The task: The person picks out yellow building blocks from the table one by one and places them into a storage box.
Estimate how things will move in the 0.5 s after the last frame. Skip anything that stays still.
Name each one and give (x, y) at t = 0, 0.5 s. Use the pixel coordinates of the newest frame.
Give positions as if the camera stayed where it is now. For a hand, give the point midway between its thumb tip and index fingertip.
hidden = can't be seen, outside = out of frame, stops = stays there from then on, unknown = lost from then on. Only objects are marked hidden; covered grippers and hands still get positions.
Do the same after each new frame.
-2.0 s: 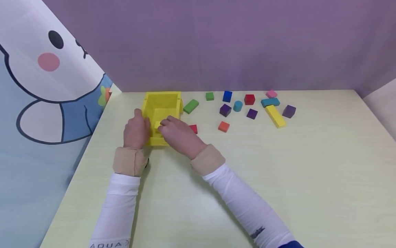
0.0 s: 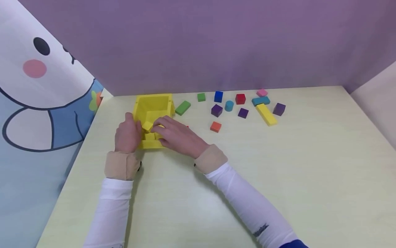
right hand: (154, 137) (168, 135)

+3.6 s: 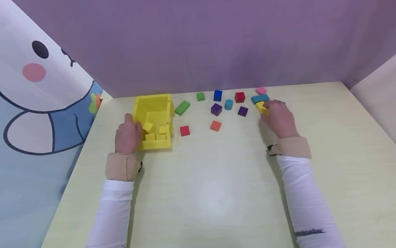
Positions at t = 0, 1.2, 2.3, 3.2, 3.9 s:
long yellow block: (265, 110) (264, 111) (255, 102) (235, 99) (214, 98)
right hand: (263, 111) (264, 114) (257, 106) (237, 102) (215, 103)

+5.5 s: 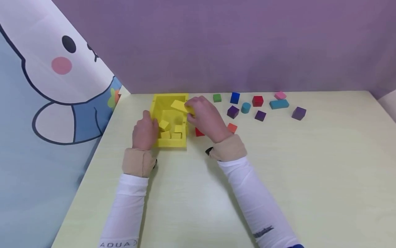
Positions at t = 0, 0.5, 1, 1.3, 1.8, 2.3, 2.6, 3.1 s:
long yellow block: (183, 107) (173, 113) (170, 115) stops
right hand: (185, 110) (175, 113) (172, 116) (171, 118) stops

